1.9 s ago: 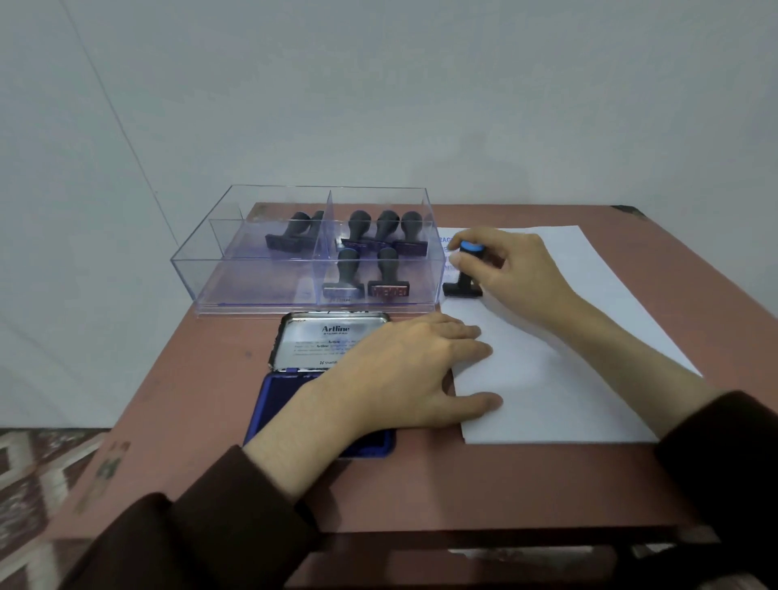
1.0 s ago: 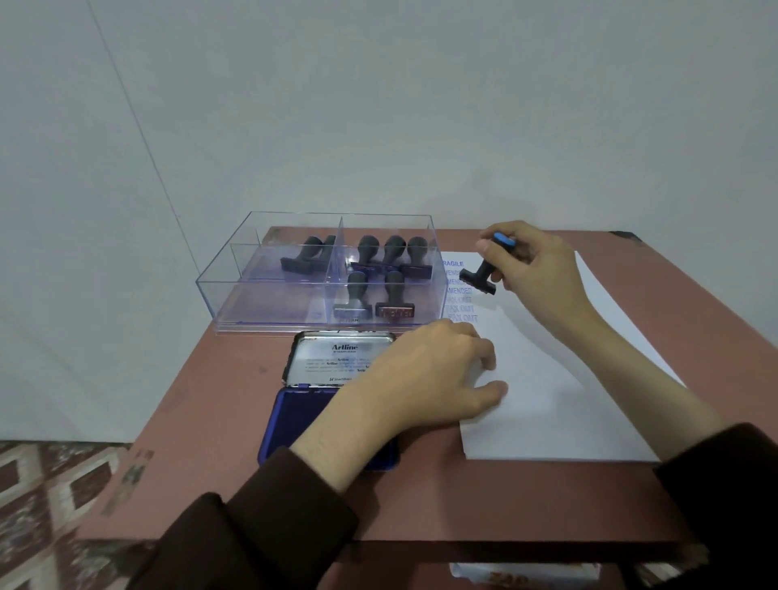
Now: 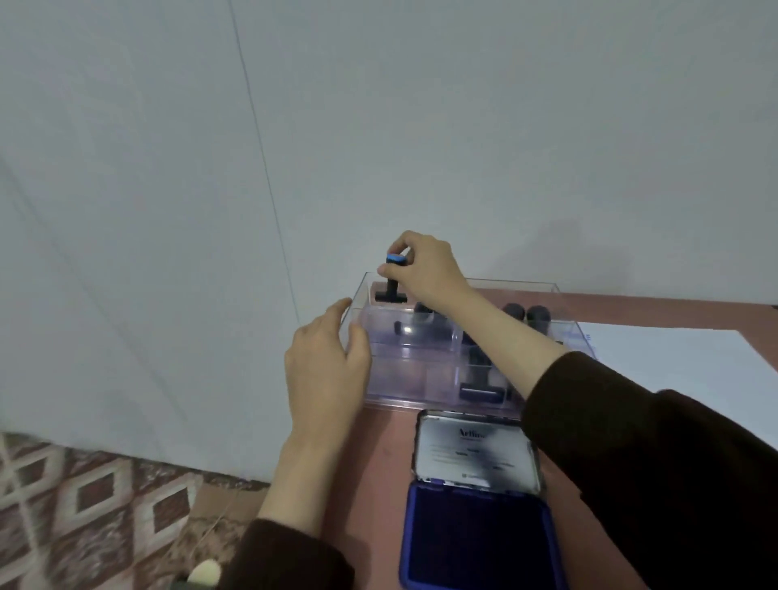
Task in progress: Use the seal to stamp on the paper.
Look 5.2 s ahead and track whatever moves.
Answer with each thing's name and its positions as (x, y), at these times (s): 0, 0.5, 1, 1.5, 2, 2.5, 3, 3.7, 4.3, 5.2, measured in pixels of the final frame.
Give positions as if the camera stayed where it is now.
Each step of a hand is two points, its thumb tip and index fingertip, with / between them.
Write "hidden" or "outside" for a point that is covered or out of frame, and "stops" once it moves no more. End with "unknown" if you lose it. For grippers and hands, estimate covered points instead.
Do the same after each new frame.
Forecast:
black rubber stamp with blue cap: (393, 281) (376, 318) stops
black rubber stamp with blue cap: (421, 316) (421, 316) (421, 316) (414, 322) (408, 277) (455, 342) (485, 503) (493, 542) (492, 542) (493, 527)
left hand: (356, 322)/(350, 295) (354, 322)/(350, 299) (355, 326)/(353, 300) (355, 327)/(353, 300) (355, 326)/(354, 302) (381, 339)/(370, 311) (418, 366)/(408, 344) stops
right hand: (379, 266)/(388, 258) (366, 304)/(378, 297) (385, 294)/(401, 287) (415, 297)/(421, 295) (402, 264)/(415, 268) (456, 309)/(466, 315) (459, 490)/(480, 495) (470, 535)/(492, 542) (470, 533)/(470, 525) (466, 518)/(480, 518)

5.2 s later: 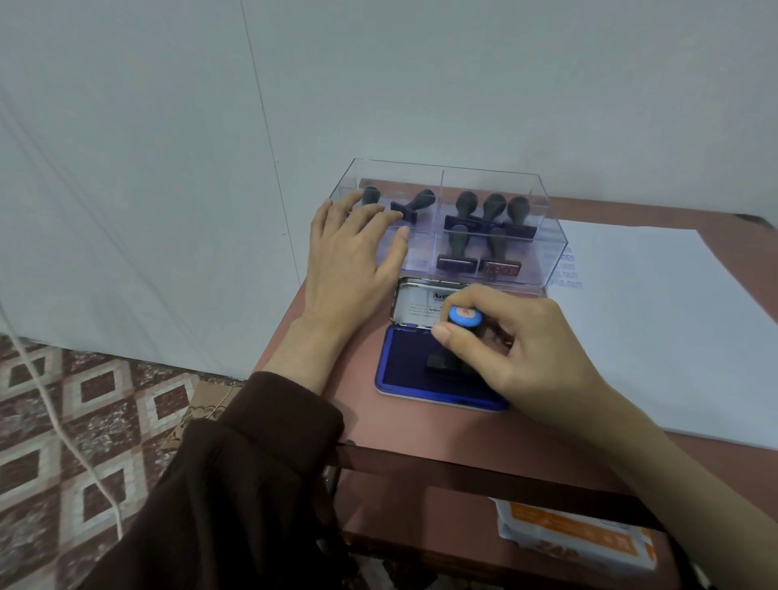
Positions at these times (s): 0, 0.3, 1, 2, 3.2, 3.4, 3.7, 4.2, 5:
black rubber stamp with blue cap: (455, 343) (556, 248) (592, 260) (582, 275) (596, 244) (595, 246) (595, 267) (479, 335) (468, 361)
left hand: (401, 225)/(398, 215) (417, 224)/(410, 205) (596, 367)/(580, 345) (596, 367)/(577, 344) (596, 366)/(574, 347) (594, 368)/(575, 347) (550, 278)/(547, 283) (406, 221)/(402, 209) (405, 220)/(402, 209)
right hand: (433, 330)/(445, 336) (581, 210)/(562, 228) (584, 243)/(595, 249) (572, 257)/(587, 266) (592, 220)/(600, 229) (590, 223)/(598, 234) (586, 237)/(597, 252) (454, 319)/(470, 324) (443, 348)/(460, 346)

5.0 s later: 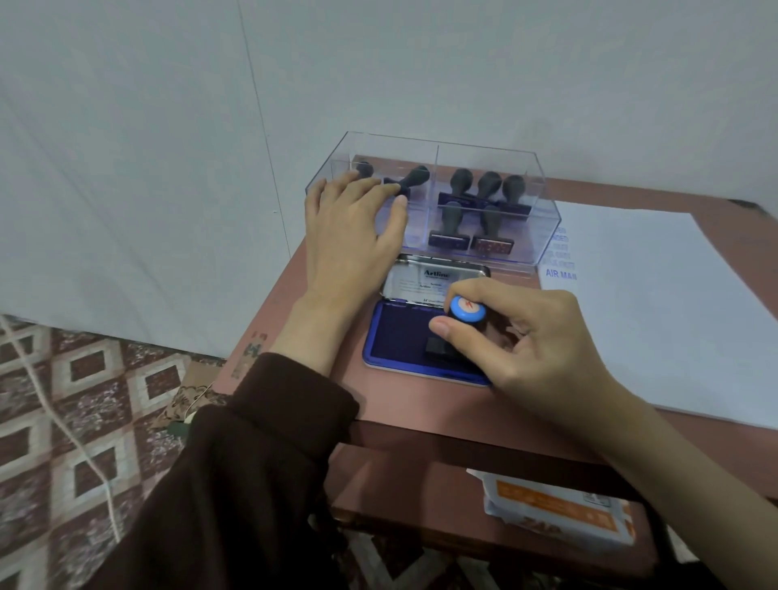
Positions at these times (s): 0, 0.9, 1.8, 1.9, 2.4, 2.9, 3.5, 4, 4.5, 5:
black rubber stamp with blue cap: (456, 332) (455, 334) (588, 227) (600, 228) (590, 253) (585, 261) (586, 262) (585, 262) (627, 217) (621, 226)
left hand: (397, 193)/(394, 182) (397, 193)/(395, 183) (494, 214)/(496, 205) (544, 265)/(539, 261) (584, 347)/(587, 308) (583, 346)/(583, 310) (584, 347)/(583, 311) (584, 345)/(585, 309) (586, 350)/(586, 309) (573, 281)/(566, 282)
right hand: (431, 319)/(448, 316) (437, 319)/(442, 314) (579, 198)/(586, 209) (589, 201)/(596, 213) (572, 236)/(583, 245) (563, 248)/(576, 252) (563, 252)/(576, 253) (565, 252)/(575, 254) (615, 192)/(624, 207) (612, 201)/(613, 213)

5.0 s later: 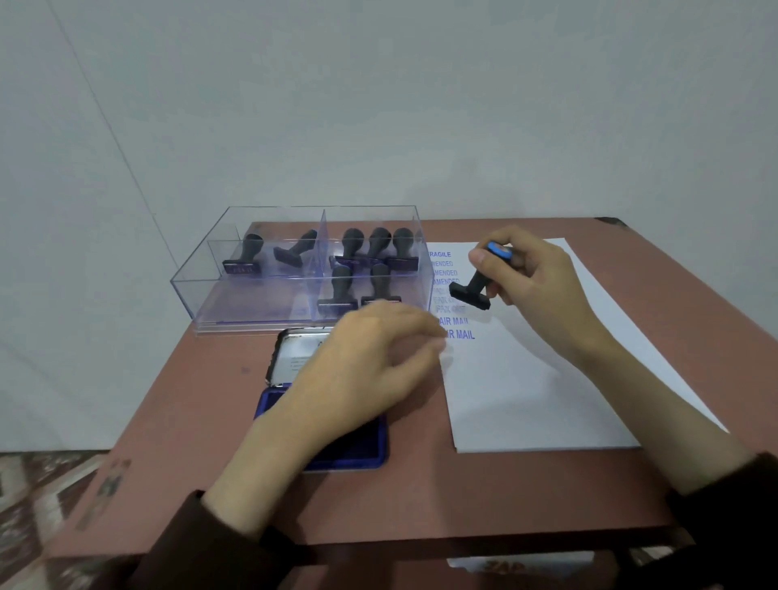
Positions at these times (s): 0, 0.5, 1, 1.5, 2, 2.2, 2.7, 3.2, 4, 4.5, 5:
black rubber stamp with blue cap: (480, 279) (331, 186) (275, 213) (274, 232) (273, 250) (273, 252) (279, 248) stops
black rubber stamp with blue cap: (297, 248) (297, 248) (297, 248) (297, 248) (297, 248) (297, 248) (297, 248) (297, 248) (299, 237) (262, 200) (305, 351)
left hand: (443, 342)/(445, 338) (221, 246)/(230, 242) (214, 258)/(223, 237) (215, 258)/(224, 237) (215, 259)/(223, 237) (215, 258)/(223, 237) (214, 260)/(223, 238) (214, 261)/(224, 239) (213, 259)/(224, 239) (209, 252)/(219, 238) (242, 265)/(254, 255)
right hand: (473, 253)/(477, 263) (317, 158)/(328, 170) (262, 199)/(271, 187) (257, 219)/(276, 204) (272, 228)/(282, 222) (279, 229)/(291, 221) (296, 235)/(302, 226) (292, 229)/(299, 225) (294, 223)/(300, 222) (251, 181)/(259, 177) (289, 339)/(302, 329)

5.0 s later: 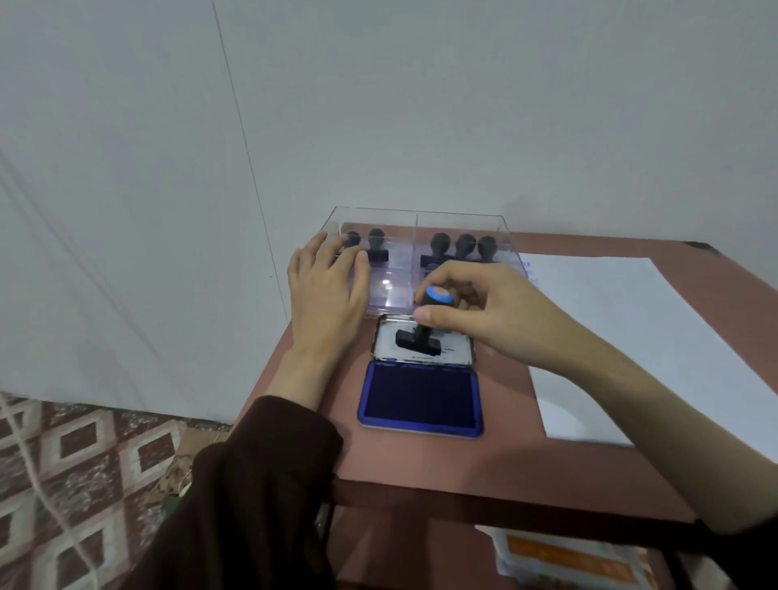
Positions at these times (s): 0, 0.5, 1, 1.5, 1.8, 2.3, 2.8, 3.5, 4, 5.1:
black rubber stamp with blue cap: (425, 325) (443, 376) (441, 391) (441, 390) (439, 391) (442, 386) (573, 299) (556, 327) (556, 329) (573, 278)
left hand: (359, 253)/(363, 247) (358, 252)/(361, 249) (357, 251)/(361, 250) (358, 252)/(362, 252) (356, 252)/(362, 250) (356, 250)/(362, 245) (490, 328)/(506, 321) (525, 376)/(539, 374) stops
right hand: (411, 314)/(419, 308) (425, 372)/(442, 372) (426, 378)/(438, 382) (424, 374)/(425, 374) (423, 374)/(424, 374) (422, 373)/(430, 375) (562, 281)/(556, 272) (538, 314)/(532, 307) (538, 320)/(541, 314) (557, 260)/(551, 254)

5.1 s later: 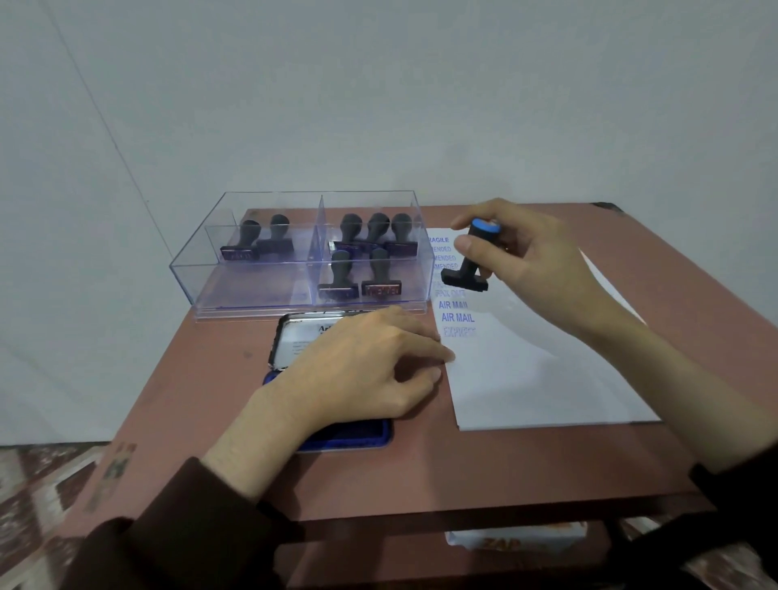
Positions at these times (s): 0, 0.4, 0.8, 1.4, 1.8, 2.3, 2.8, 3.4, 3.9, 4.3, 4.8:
black rubber stamp with blue cap: (472, 259) (398, 320) (348, 389) (344, 408) (341, 410) (342, 410) (341, 409) (473, 291) (473, 314) (469, 324) (468, 326)
left hand: (437, 366)/(453, 357) (289, 255)/(286, 227) (271, 254)/(267, 234) (269, 252)/(267, 233) (269, 250)/(267, 234) (270, 252)/(268, 235) (271, 251)/(270, 237) (286, 254)/(280, 233) stops
right hand: (458, 239)/(452, 233) (382, 305)/(380, 298) (320, 380)/(335, 378) (318, 397)/(327, 396) (317, 396)/(324, 395) (315, 398)/(322, 395) (314, 397)/(321, 396) (467, 265)/(464, 257) (456, 304)/(468, 302) (451, 315)/(460, 314) (453, 318)/(466, 318)

